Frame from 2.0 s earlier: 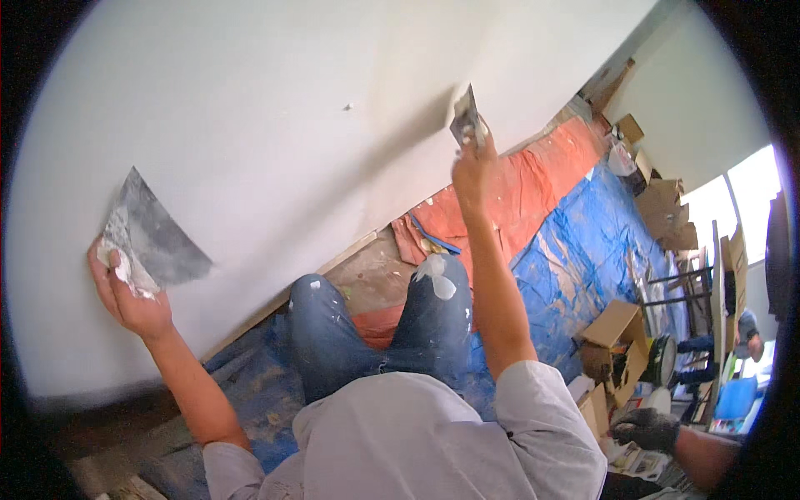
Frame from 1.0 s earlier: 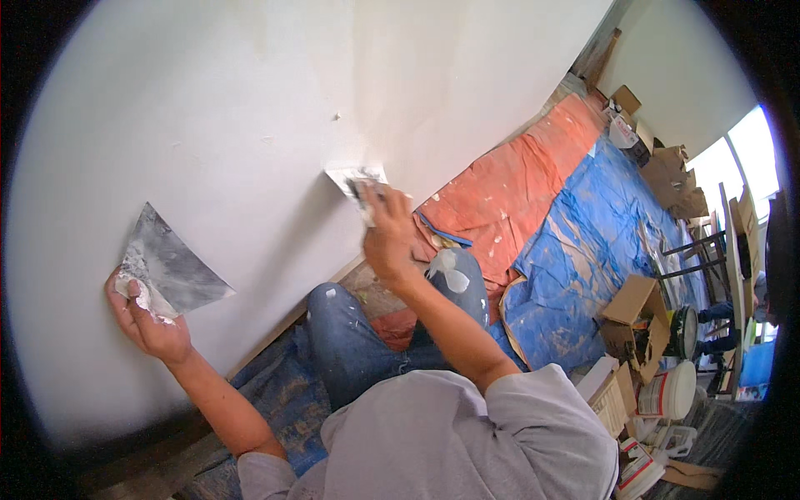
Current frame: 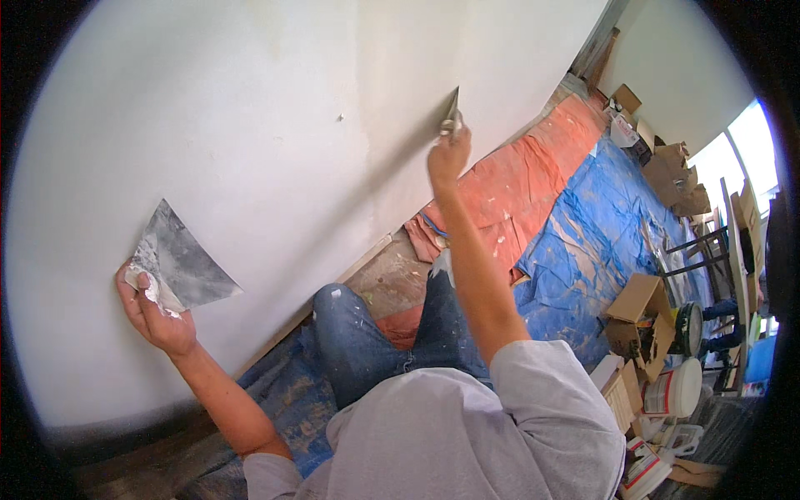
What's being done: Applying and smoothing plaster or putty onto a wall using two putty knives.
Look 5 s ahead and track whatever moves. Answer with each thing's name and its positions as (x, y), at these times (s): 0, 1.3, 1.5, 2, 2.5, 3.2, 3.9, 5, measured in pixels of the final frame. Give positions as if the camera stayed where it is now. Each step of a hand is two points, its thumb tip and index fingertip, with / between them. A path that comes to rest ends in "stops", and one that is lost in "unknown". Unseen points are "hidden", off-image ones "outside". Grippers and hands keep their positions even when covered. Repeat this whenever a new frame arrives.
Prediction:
wide metal putty knife: (172, 261) (170, 269) (172, 268) (174, 267) (171, 269) (193, 253) (229, 272) (310, 295)
narrow metal putty knife: (451, 115) (444, 136) (382, 173) (441, 133) (430, 175) (449, 187) (364, 232) (353, 272)
left hand: (140, 279)/(136, 255) (138, 285)/(133, 259) (138, 282)/(132, 256) (139, 283)/(135, 256) (137, 285)/(135, 260) (143, 280)/(141, 255) (189, 288)/(188, 264) (291, 302)/(294, 292)
right hand: (444, 140)/(450, 120) (435, 155)/(443, 137) (382, 197)/(393, 169) (432, 156)/(439, 136) (424, 191)/(425, 176) (428, 198)/(430, 187) (368, 259)/(371, 234) (383, 296)/(350, 291)

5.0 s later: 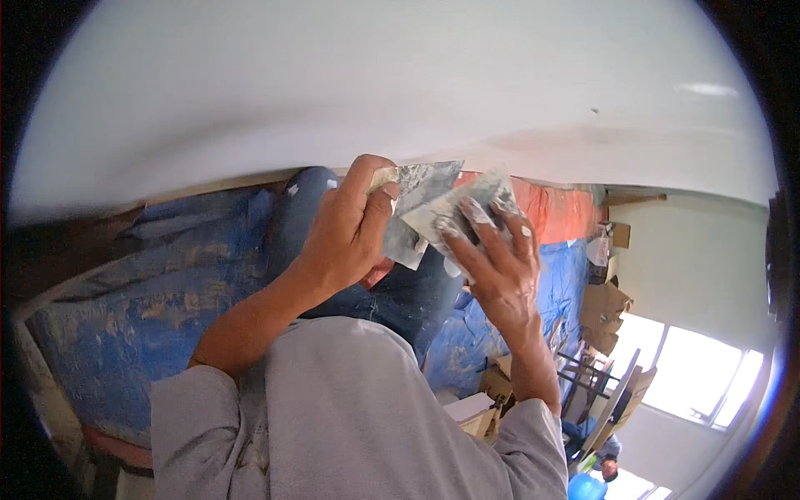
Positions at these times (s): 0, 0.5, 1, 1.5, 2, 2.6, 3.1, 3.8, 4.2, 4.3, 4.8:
wide metal putty knife: (415, 200) outside (206, 39) (246, 18) (233, 23) (257, 18) (258, 8) (360, 4) (409, 35) (412, 36) (381, 34)
narrow metal putty knife: (465, 212) (511, 204) (499, 156) (513, 174) (422, 162) (466, 148) (515, 164) (498, 178) (466, 148) (423, 149) (491, 165)
left hand: (384, 189)/(388, 177) outside (122, 54)/(145, 33) (193, 8)/(184, 8) (170, 29)/(178, 7) (203, 12)/(200, 12) (215, 11)/(182, 5) outside (369, 26)/outside (365, 21)/outside (324, 34)/outside
right hand: (470, 256)/(452, 228) (507, 225)/(499, 216) (479, 163)/(497, 157) (498, 180)/(508, 172) (415, 179)/(437, 163) (449, 160)/(480, 154) (500, 168)/(512, 164) (479, 183)/(498, 177) (445, 161)/(474, 154) (410, 170)/(440, 156) (468, 174)/(486, 166)

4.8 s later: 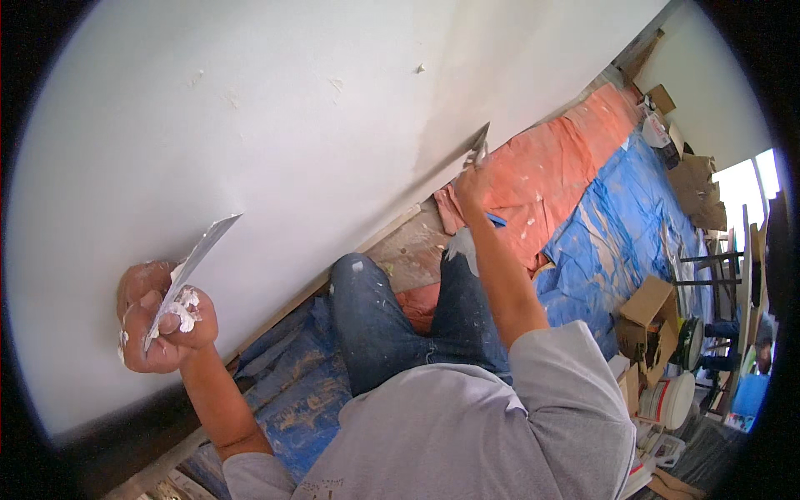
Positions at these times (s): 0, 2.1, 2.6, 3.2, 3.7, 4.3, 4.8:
wide metal putty knife: (191, 262) (178, 263) (161, 276) (372, 283) (338, 312) (338, 335) (352, 307)
narrow metal putty knife: (479, 147) (445, 202) (402, 191) (421, 295) (467, 198) (455, 176) (459, 200)
left hand: (163, 317)/(134, 292) (146, 320)/(126, 306) (135, 303)/(137, 300) (348, 285)/(354, 277) (312, 313)/(315, 302) (315, 335)/(320, 328) (326, 307)/(328, 300)
right hand: (465, 172)/(475, 152) (430, 222)/(447, 197) (396, 209)/(412, 185) (432, 321)/(428, 294) (477, 195)/(469, 190) (463, 174)/(454, 172) (472, 201)/(458, 192)

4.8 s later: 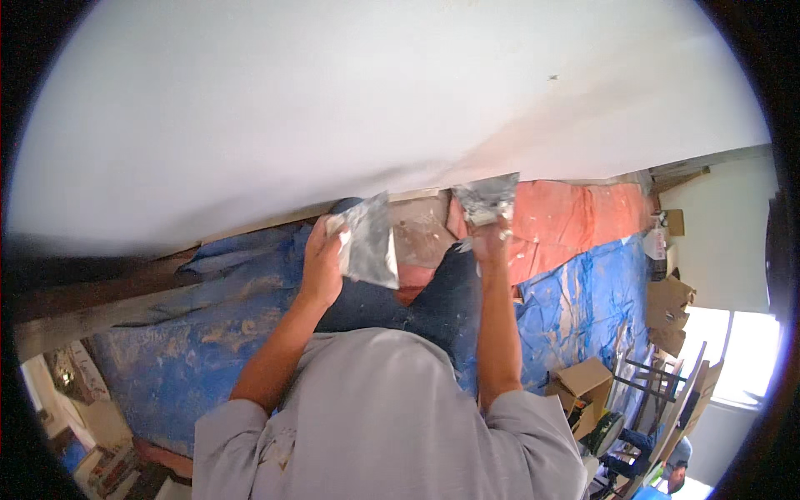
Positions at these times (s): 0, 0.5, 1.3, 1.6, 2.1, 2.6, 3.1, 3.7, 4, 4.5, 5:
wide metal putty knife: (365, 240) (420, 168) (298, 50) (285, 54) (341, 49) (368, 54) (360, 59) (380, 61) (396, 59) (403, 60) (392, 61)
narrow metal putty knife: (489, 201) (454, 224) (484, 170) (513, 187) (426, 169) (542, 175) (413, 195) (469, 166) (457, 195) (490, 145) (469, 192)
left hand: (341, 228)/(345, 223) (395, 163)/(395, 153) (250, 50)/(228, 33) (235, 54)/(217, 36) (298, 53)/(273, 25) (319, 60)/(291, 23) (324, 53)/(297, 32) (329, 70)/(311, 30) (352, 63)/(331, 20) (351, 61)/(333, 26) (356, 58)/(336, 33)
right hand: (500, 207)/(490, 194) (449, 271)/(440, 241) (474, 183)/(492, 173) (498, 196)/(515, 187) (408, 188)/(438, 169) (525, 183)/(541, 174) (405, 214)/(424, 192) (451, 177)/(474, 170) (441, 207)/(460, 190) (475, 159)/(501, 154) (473, 185)/(470, 180)

